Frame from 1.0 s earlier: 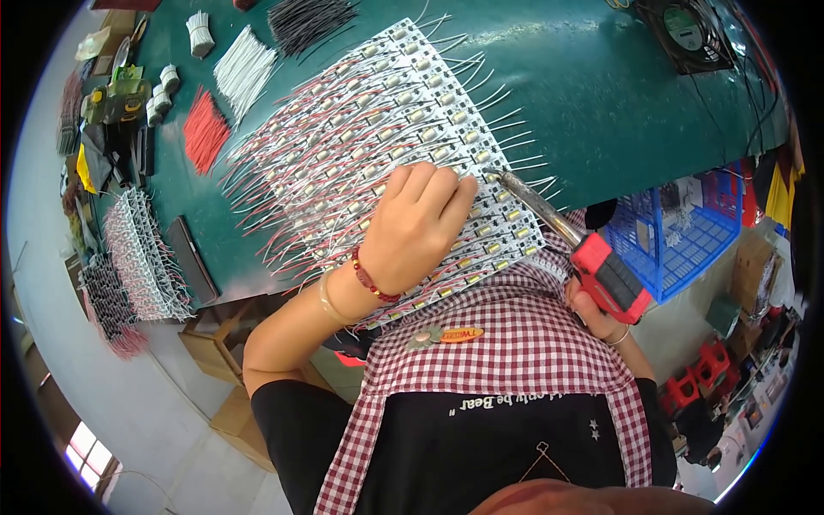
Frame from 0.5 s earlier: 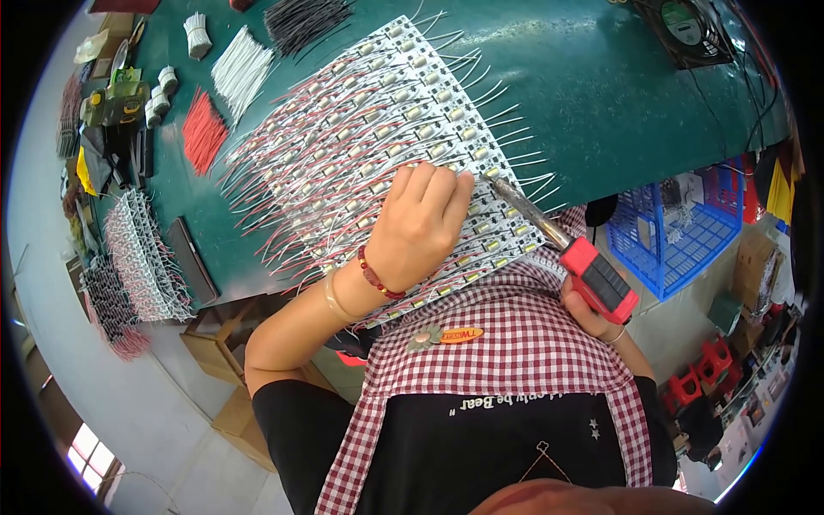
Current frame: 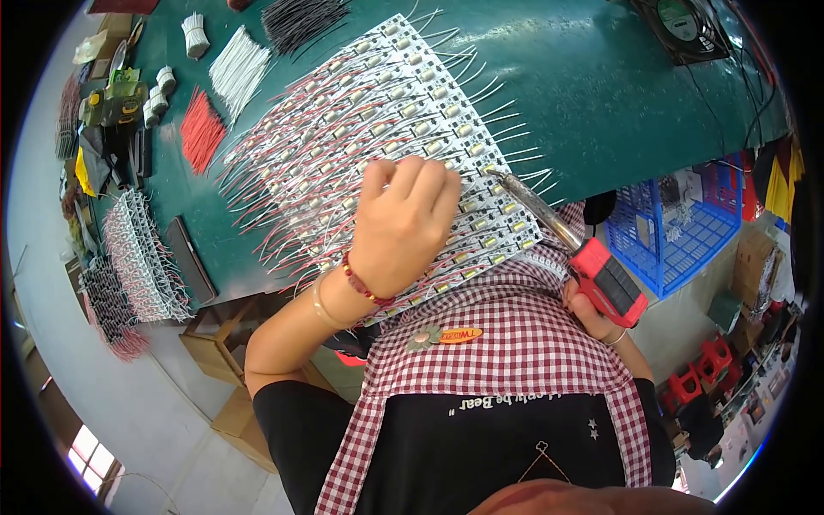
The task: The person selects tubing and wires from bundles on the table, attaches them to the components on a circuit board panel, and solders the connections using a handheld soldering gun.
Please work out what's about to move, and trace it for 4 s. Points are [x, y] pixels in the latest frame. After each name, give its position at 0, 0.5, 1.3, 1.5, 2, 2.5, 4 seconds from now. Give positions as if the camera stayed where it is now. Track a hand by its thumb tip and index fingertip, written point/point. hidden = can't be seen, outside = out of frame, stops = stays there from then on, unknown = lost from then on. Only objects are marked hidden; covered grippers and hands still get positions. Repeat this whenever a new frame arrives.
red and black soldering gun: [600, 273] [596, 279] [597, 279] [600, 281] [596, 287] stops
left hand: [437, 197]/[453, 173] [454, 214]/[477, 190] [455, 211]/[476, 187] [437, 223]/[445, 199] [458, 229]/[479, 210] [466, 229]/[473, 213] [466, 238]/[488, 222]

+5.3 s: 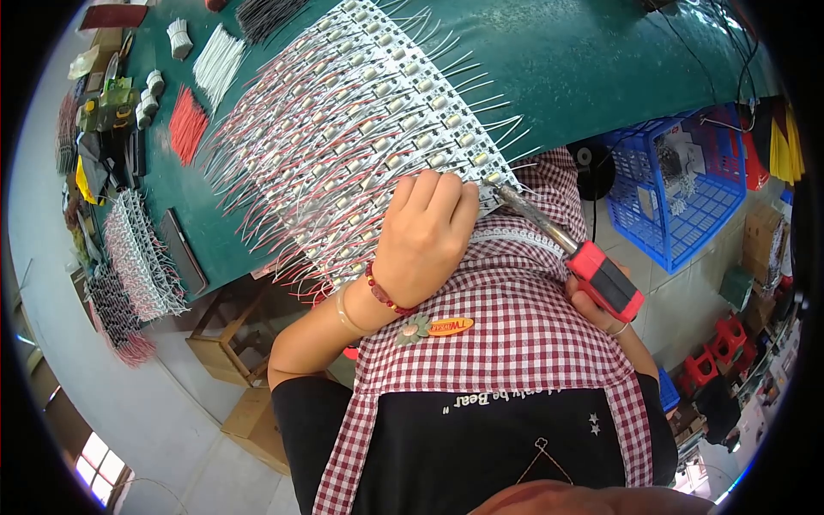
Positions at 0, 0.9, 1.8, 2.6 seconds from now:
red and black soldering gun: [596, 273] [608, 267] [596, 277] [660, 187]
left hand: [460, 203]/[473, 186] [453, 229]/[467, 205] [462, 209]/[477, 196] [456, 212]/[473, 188]
right hand: [567, 295]/[572, 285] [572, 297]/[573, 291] [567, 301]/[572, 290] [642, 227]/[621, 181]

